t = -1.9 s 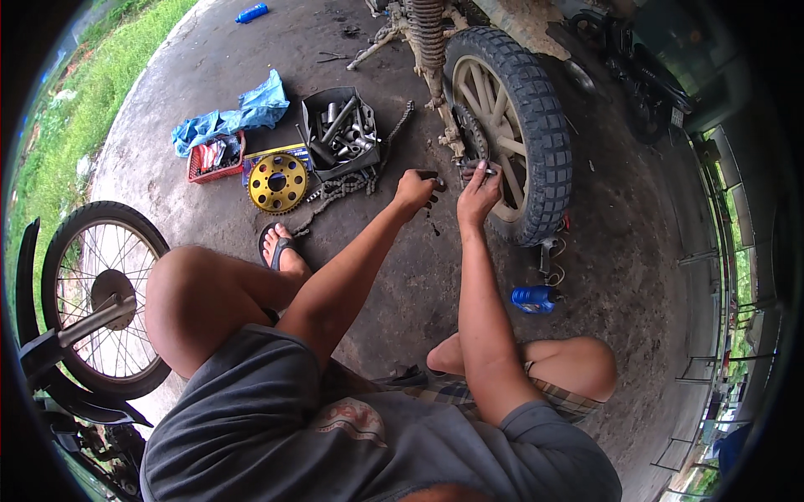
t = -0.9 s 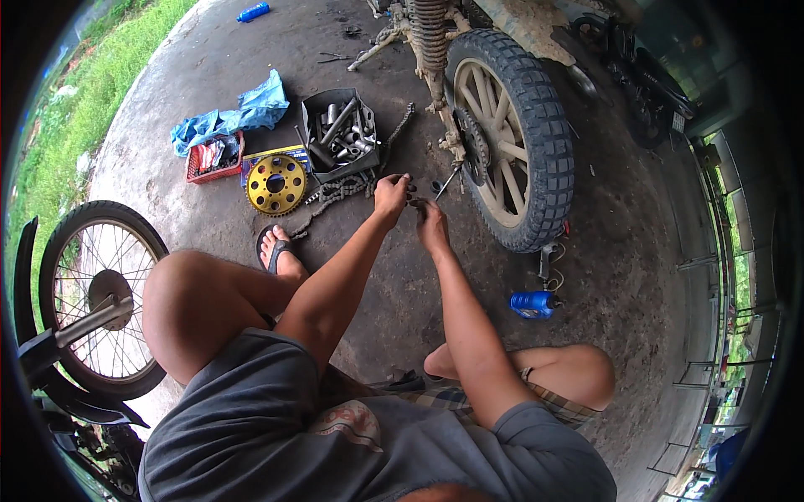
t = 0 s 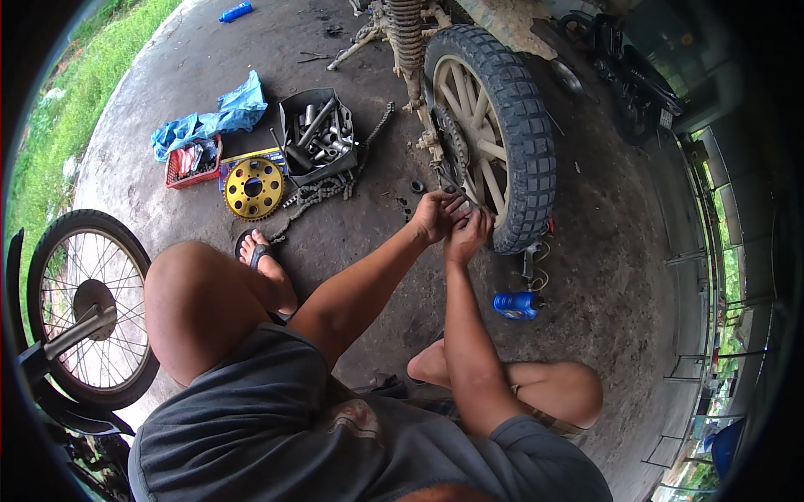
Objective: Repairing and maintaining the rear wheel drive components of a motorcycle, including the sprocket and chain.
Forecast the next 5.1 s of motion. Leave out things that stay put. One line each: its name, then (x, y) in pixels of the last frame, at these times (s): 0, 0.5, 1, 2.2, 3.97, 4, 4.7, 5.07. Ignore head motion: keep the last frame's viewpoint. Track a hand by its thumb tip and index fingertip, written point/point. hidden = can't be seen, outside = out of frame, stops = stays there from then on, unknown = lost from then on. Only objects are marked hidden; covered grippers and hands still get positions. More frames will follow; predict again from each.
small metal wrench: (461, 192) (458, 187) (420, 175) (457, 187) (461, 172) (461, 171) (418, 187) (454, 197)
left hand: (450, 196)/(461, 192) (446, 191)/(454, 191) (390, 190)/(405, 194) (463, 198)/(470, 200) (398, 204)/(398, 199) (397, 204)/(398, 199) (371, 202)/(373, 201) (374, 209)/(378, 208)
right hand: (471, 215)/(471, 209) (488, 200)/(477, 198) (384, 198)/(384, 191) (485, 200)/(472, 193) (472, 166)/(474, 169) (470, 166)/(473, 169) (388, 210)/(387, 203) (454, 217)/(456, 213)

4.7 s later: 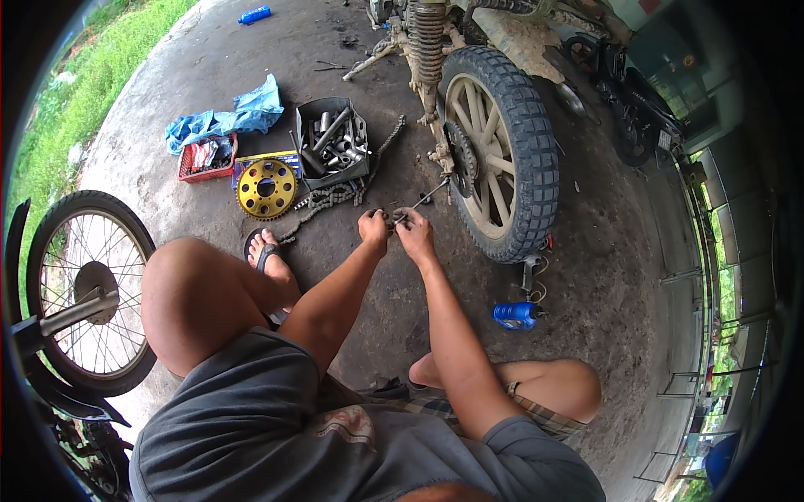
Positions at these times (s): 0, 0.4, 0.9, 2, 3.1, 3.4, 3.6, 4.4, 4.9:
small metal wrench: (427, 197) (459, 209) (461, 203) (463, 198) (456, 202) (461, 198) (461, 196) (469, 182) (470, 186)
left hand: (380, 210)/(382, 209) (383, 216)/(386, 216) (444, 193)/(446, 186) (450, 201)/(448, 188) (450, 198)/(446, 189) (450, 195)/(447, 191) (450, 194)/(454, 194) (439, 193)/(443, 186) (442, 197)/(445, 186)
right hand: (398, 218)/(396, 211) (459, 228)/(461, 224) (476, 216)/(470, 207) (485, 212)/(479, 206) (464, 225)/(456, 219) (477, 218)/(470, 213) (477, 214)/(471, 210) (486, 176)/(483, 179) (495, 181)/(496, 179)

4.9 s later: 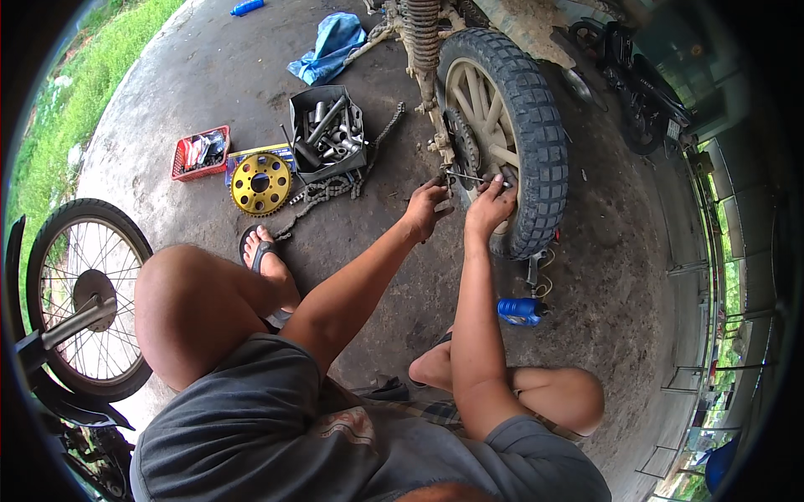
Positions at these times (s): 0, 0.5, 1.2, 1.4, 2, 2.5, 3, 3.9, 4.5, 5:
small metal wrench: (472, 178) (471, 181) (450, 198) (468, 198) (472, 192) (421, 168) (446, 193) (414, 187) (466, 193) (438, 169)
left hand: (443, 189)/(446, 177) (438, 185)/(444, 178) (445, 201)/(446, 193) (457, 190)/(463, 192) (445, 178)/(463, 190) (367, 205)/(386, 202) (403, 198)/(409, 200) (384, 196)/(408, 199) (403, 196)/(419, 203) (370, 211)/(385, 219)
right hand: (498, 173)/(500, 170) (492, 176)/(485, 178) (452, 219)/(447, 211) (469, 214)/(466, 209) (498, 201)/(487, 204) (388, 176)/(392, 173) (450, 217)/(447, 211) (379, 191)/(385, 200) (483, 200)/(476, 204) (432, 172)/(428, 167)

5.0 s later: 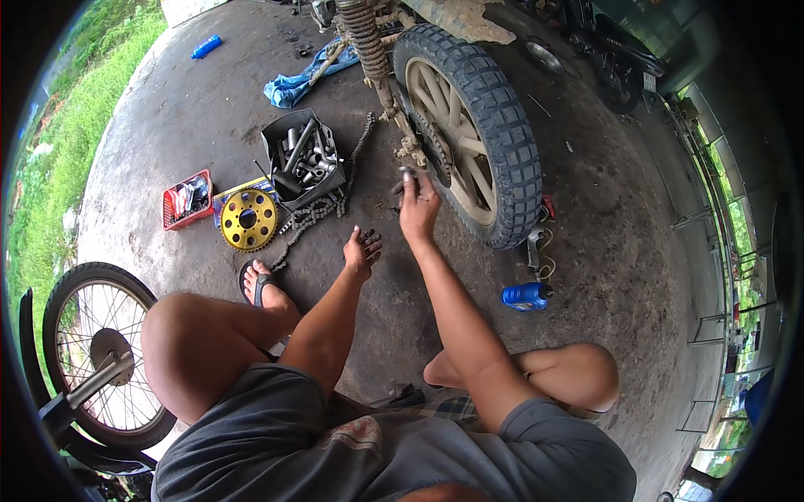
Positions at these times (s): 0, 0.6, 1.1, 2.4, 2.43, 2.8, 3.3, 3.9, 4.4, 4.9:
small metal wrench: (412, 173) (443, 190) (430, 185) (441, 188) (443, 190) (445, 187) (410, 180) (413, 191) (428, 189) (438, 181)
left hand: (358, 226)/(375, 231) (352, 229)/(368, 235) (353, 229)/(370, 235) (369, 198)/(380, 202) (378, 197)/(388, 201) (428, 195)/(433, 196) (403, 157)/(405, 172) (385, 200)/(395, 203) (381, 204)/(391, 206) (375, 194)/(386, 198)
right hand: (406, 177)/(402, 173) (466, 198)/(456, 207) (439, 177)/(430, 185) (447, 196)/(450, 200) (449, 196)/(452, 200) (465, 194)/(466, 193) (383, 190)/(386, 185) (420, 201)/(402, 201) (443, 190)/(441, 190) (434, 179)/(440, 175)

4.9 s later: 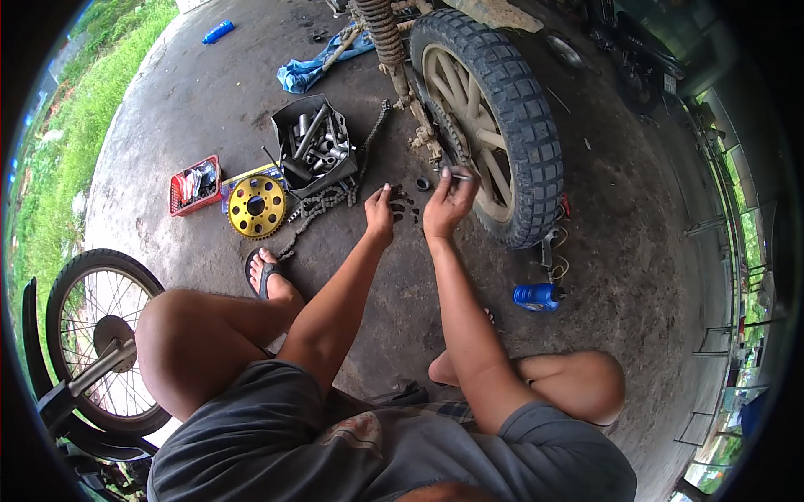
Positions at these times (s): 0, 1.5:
right hand: (449, 172)/(456, 168) (488, 192)/(479, 201)

